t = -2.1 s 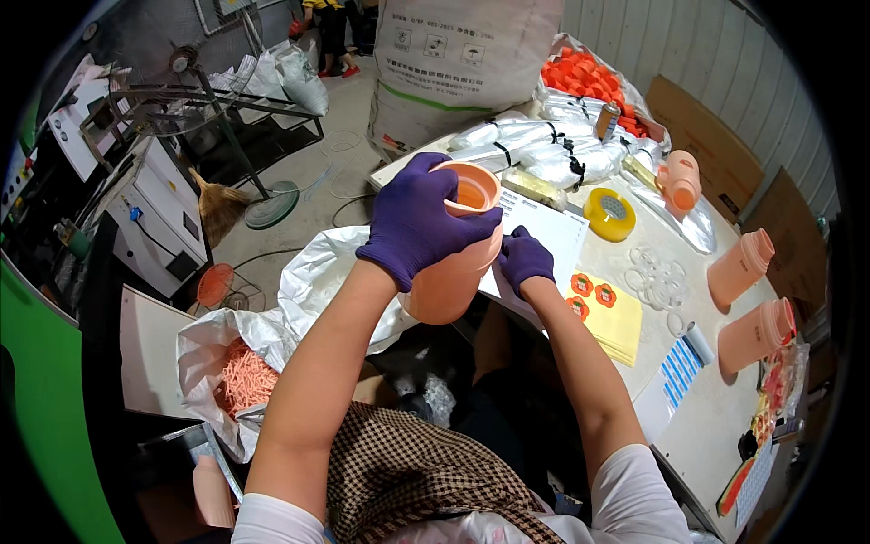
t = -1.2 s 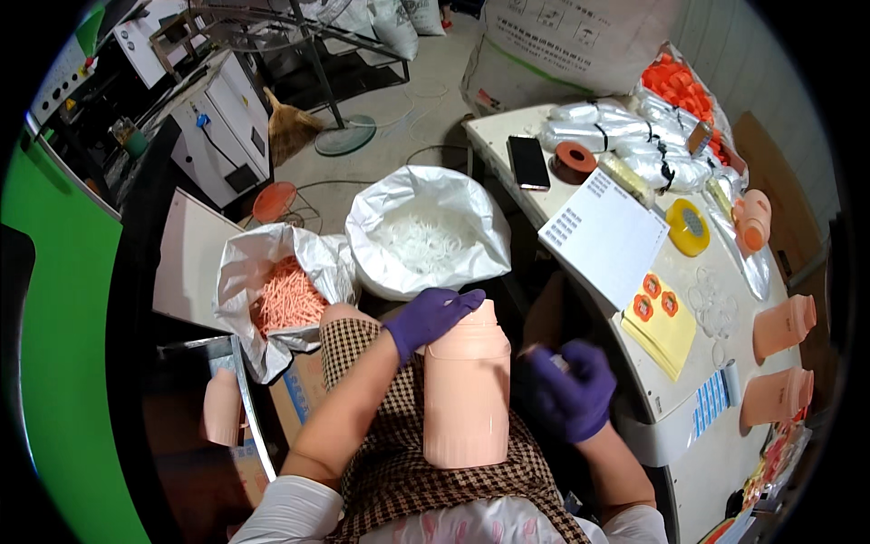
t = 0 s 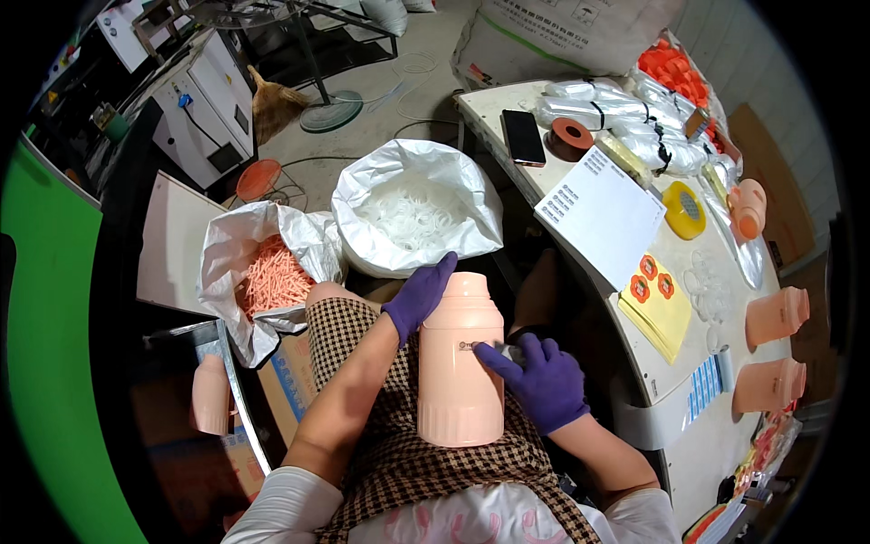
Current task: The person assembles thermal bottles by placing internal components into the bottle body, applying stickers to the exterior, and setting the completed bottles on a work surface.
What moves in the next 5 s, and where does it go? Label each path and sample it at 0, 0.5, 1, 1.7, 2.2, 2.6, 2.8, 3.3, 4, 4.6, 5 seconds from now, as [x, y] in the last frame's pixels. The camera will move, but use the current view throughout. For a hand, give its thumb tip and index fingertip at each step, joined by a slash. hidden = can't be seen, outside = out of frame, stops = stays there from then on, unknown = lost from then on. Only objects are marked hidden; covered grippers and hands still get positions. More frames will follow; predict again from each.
pink thermos body with handle: [461, 360] [565, 372] [633, 441] [753, 450] [783, 397] stops
pink thermos body with handle: [769, 386] [769, 386] [769, 386] [769, 386] [785, 348] stops
white sack of clear rings: [416, 208] [416, 208] [416, 208] [416, 208] [416, 208] [416, 208] [416, 208] [416, 208] [414, 214] [349, 188] [447, 258]
small knife with wrapped handle: [513, 354] [673, 302] stops
small logo sticker: [472, 345] [499, 377] hidden hidden hidden hidden hidden hidden hidden hidden hidden
strip of blue labels: [704, 386] [704, 386] [704, 386] [704, 386] [704, 386] [692, 407] [694, 417] [691, 428] stops
left hand: [456, 254]/[450, 274] [495, 256]/[512, 257] [538, 329]/[545, 347] [397, 295]/[410, 295] [371, 334]/[369, 319] [410, 333]/[415, 323] [448, 346]/[458, 335] [372, 227]/[352, 211] [360, 237]/[365, 230] [271, 222]/[289, 207] [324, 270]/[347, 261]
right hand: [510, 372]/[485, 348] [531, 361]/[580, 277] [543, 371]/[531, 336] [734, 453]/[734, 463] [744, 364]/[766, 384] [668, 415]/[688, 397] [671, 420]/[688, 401] [507, 293]/[506, 283] [444, 249]/[449, 241] [411, 243]/[410, 230] [504, 341]/[505, 315]

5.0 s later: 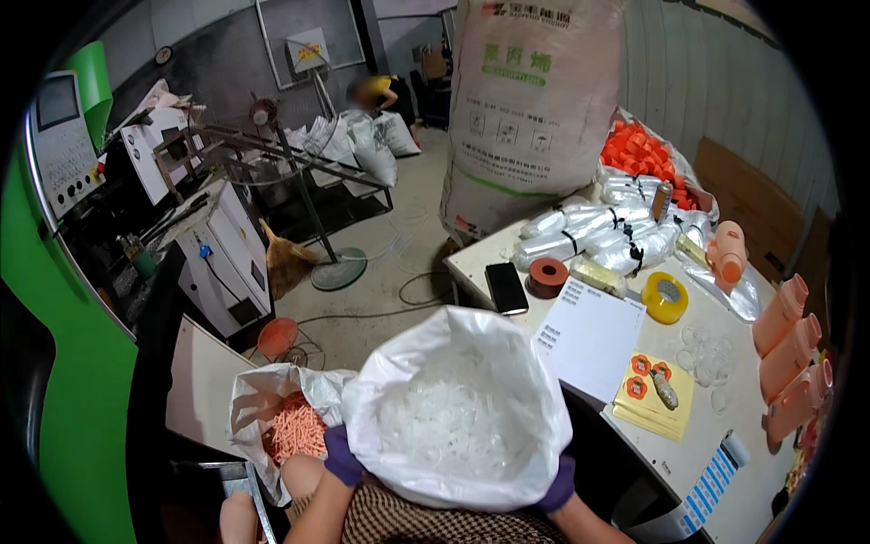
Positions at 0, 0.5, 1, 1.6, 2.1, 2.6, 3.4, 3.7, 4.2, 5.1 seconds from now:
white sack of clear rings: [457, 411] [472, 449] [457, 443] [473, 416] [452, 464] [452, 453] [439, 442] [450, 454] [442, 449] [460, 395]
left hand: [352, 426]/[372, 418] [370, 452]/[392, 449] [335, 441]/[346, 435] [335, 421]/[345, 407] [355, 456]/[373, 454] [388, 488]/[384, 481] [330, 460]/[334, 451] [390, 433]/[369, 425] [328, 432]/[335, 435] [391, 443]/[385, 423]
right hand: [518, 470]/[516, 448] [539, 465]/[573, 421] [562, 476]/[552, 460] [519, 414]/[512, 407] [493, 468]/[490, 427] [478, 394]/[467, 389] [469, 392]/[452, 387] [422, 397]/[426, 373] [479, 382]/[481, 364] [522, 405]/[515, 398]

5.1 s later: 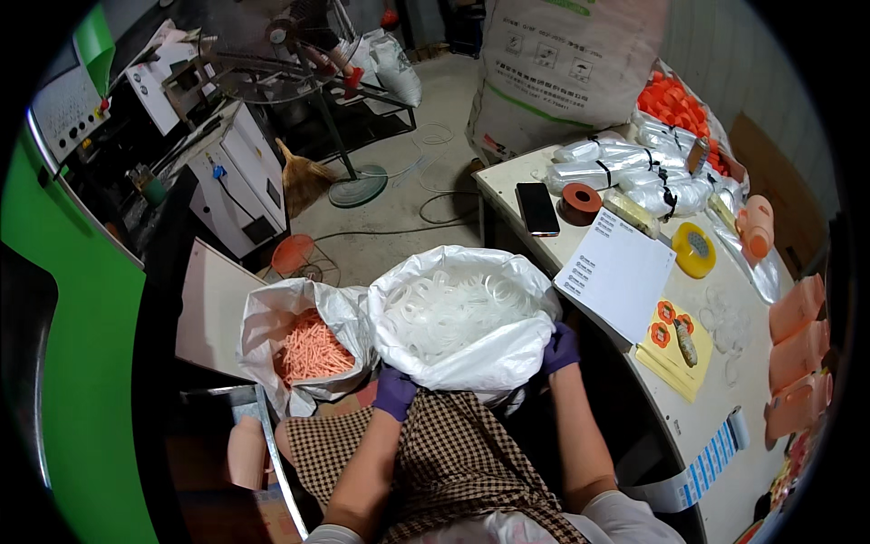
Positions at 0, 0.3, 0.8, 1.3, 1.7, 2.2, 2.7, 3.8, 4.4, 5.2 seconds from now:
white sack of clear rings: [462, 320] [444, 337] [438, 339] [456, 343] [449, 342] [434, 337] [448, 350] [431, 384] [436, 347] [462, 318]
left hand: [390, 370]/[384, 349] [404, 404]/[401, 393] [443, 463]/[434, 448] [433, 420]/[429, 404] [432, 429]/[434, 416] [444, 422]/[447, 414] [407, 440]/[409, 434] [351, 368]/[372, 362] [357, 366]/[366, 354] [400, 304]/[419, 307]
right hand: [525, 335]/[517, 327] [533, 342]/[538, 347] [513, 315]/[492, 355] [519, 380]/[509, 366] [536, 369]/[534, 350] [505, 304]/[503, 301] [498, 297]/[501, 276] [384, 313]/[402, 321] [512, 325]/[519, 300] [517, 380]/[534, 358]

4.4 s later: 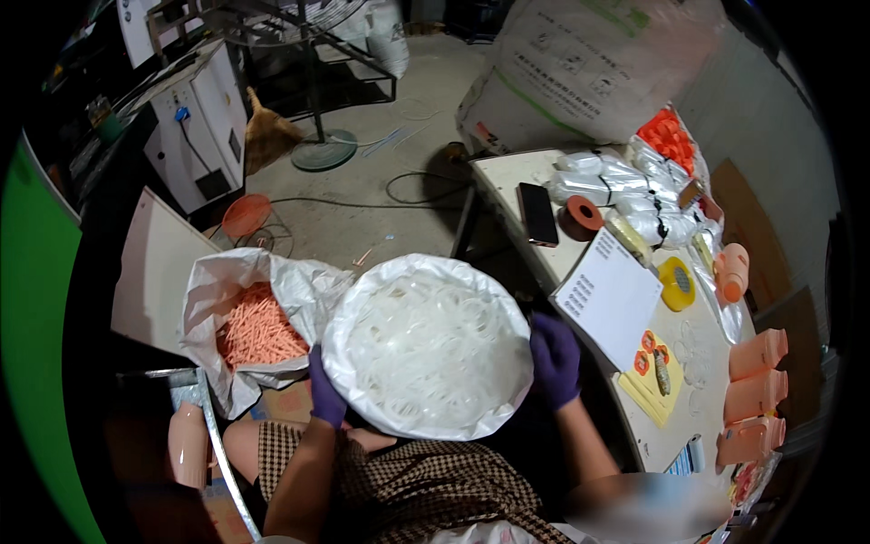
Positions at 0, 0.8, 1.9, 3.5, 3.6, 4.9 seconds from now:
white sack of clear rings: [427, 347] [446, 312] [460, 308] stops
bunch of clear plastic rings: [697, 358] [697, 358] [697, 358] [641, 282] [610, 281] hidden
left hand: [327, 352]/[337, 337] [378, 284]/[398, 289] [329, 320]/[340, 324] [386, 338]/[381, 330] [387, 335]/[382, 327] [339, 295]/[337, 286]
right hand: [518, 337]/[528, 311] [500, 389]/[518, 367] [634, 416]/[661, 388] [633, 299]/[641, 276] [606, 296]/[615, 270] [686, 413]/[691, 391]

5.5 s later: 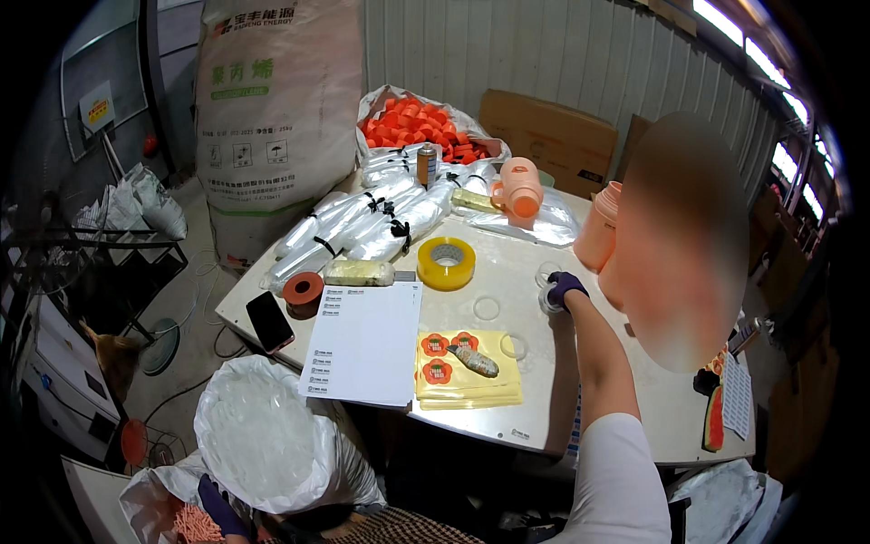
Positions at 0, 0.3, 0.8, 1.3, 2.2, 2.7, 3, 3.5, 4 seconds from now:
small bunch of clear plastic rings: [549, 296] [548, 302] [529, 350] [511, 312] hidden hidden hidden hidden hidden
left hand: [205, 481]/[202, 472] [206, 473]/[209, 465] [210, 480]/[212, 471] [237, 483]/[235, 479] [229, 483]/[229, 474] [326, 492]/[316, 480] [464, 469]/[466, 444] [509, 398]/[506, 366] [484, 389]/[460, 356]
right hand: [551, 295]/[549, 279] [548, 305]/[552, 297] [533, 348]/[518, 330] [520, 313]/[509, 294] [278, 418]/[249, 386] unknown

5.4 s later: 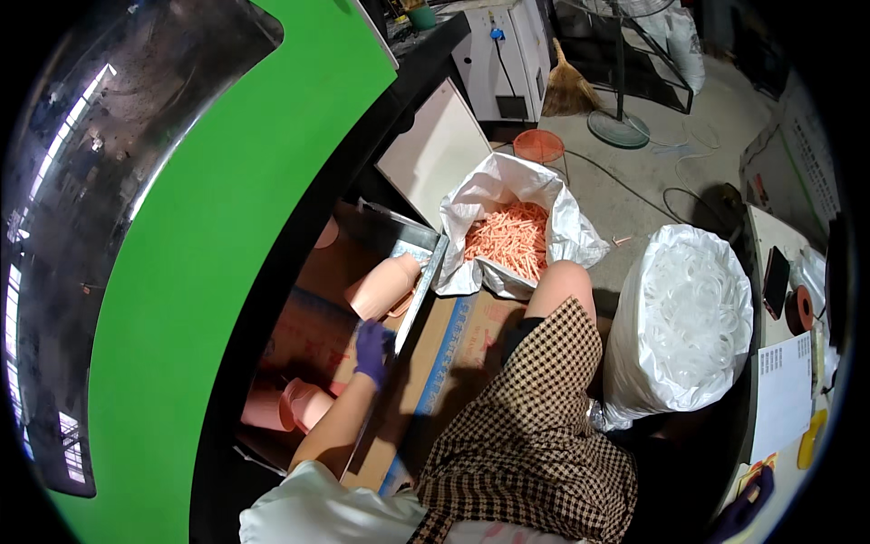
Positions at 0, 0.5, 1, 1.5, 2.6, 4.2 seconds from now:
pink thermos body with handle: [383, 287] [388, 284] [399, 291] [420, 303] [623, 402] [620, 411]
left hand: [384, 325]/[382, 320] [396, 290]/[388, 303] [343, 302]/[342, 311] [401, 360]/[401, 335] [613, 437]/[633, 375] [597, 451]/[634, 394]
right hand: [757, 476]/[766, 469] [584, 347]/[594, 347] [530, 303]/[534, 255] [586, 387]/[602, 341] [619, 452]/[667, 419] [621, 452]/[631, 433]

